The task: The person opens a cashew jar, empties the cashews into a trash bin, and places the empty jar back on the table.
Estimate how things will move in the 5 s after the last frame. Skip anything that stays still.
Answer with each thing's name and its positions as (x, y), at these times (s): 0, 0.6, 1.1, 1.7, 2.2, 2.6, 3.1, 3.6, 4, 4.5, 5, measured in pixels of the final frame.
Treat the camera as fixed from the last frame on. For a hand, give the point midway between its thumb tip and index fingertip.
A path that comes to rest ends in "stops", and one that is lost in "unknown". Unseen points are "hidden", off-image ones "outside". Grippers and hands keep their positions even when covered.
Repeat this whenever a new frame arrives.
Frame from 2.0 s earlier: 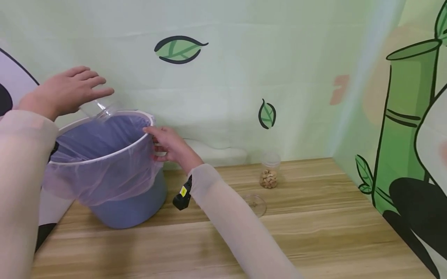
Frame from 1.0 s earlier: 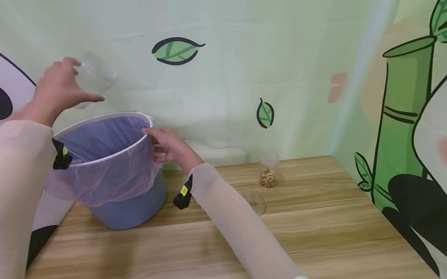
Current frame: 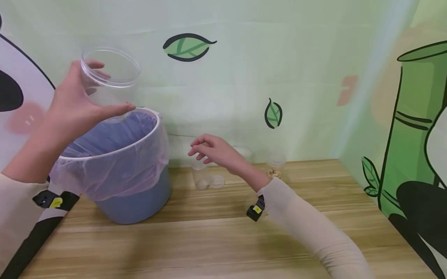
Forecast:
wide clear plastic jar: hidden (152, 131) (195, 171) (211, 191) (204, 190) (201, 188) stops
wide clear jar lid: hidden (257, 204) (257, 204) (249, 200) (232, 196) (229, 196) stops

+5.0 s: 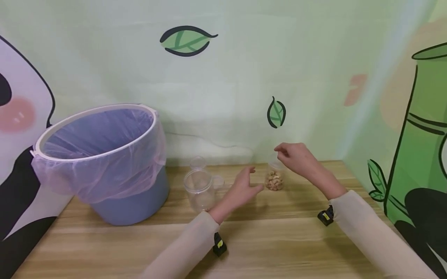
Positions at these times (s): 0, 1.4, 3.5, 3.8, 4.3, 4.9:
right hand: (271, 151) (267, 155) (259, 159) (262, 159) (263, 158) (257, 153)

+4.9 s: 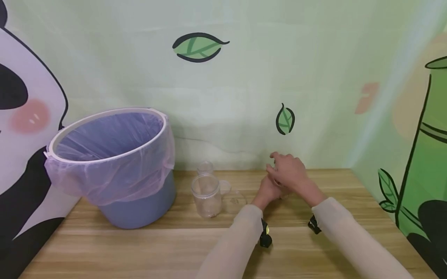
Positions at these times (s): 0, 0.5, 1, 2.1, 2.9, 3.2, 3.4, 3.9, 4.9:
narrower clear cashew jar: (282, 181) (282, 182) (282, 181) (282, 181) (282, 182) (282, 183) (282, 183) (276, 183) (215, 186)
smaller clear jar lid: (284, 165) (284, 165) (295, 159) (304, 179) (301, 189) stops
left hand: (281, 179) (280, 178) (281, 179) (280, 178) (280, 178) (280, 179) (280, 183) (277, 183) (225, 187)
right hand: (264, 159) (272, 163) (279, 154) (293, 178) (291, 187) stops

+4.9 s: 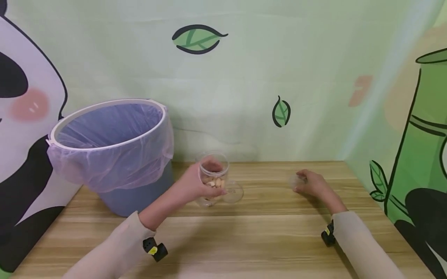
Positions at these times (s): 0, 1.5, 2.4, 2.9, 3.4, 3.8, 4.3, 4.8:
narrower clear cashew jar: (213, 176) (181, 167) (181, 162) (172, 158) (167, 154) (160, 143) (138, 126) (130, 113)
left hand: (223, 177) (192, 169) (192, 164) (184, 161) (180, 151) (171, 143) (155, 127) (145, 112)
right hand: (288, 178) (277, 164) (270, 158) (260, 154) (255, 151) (252, 149) (238, 145) (217, 140)

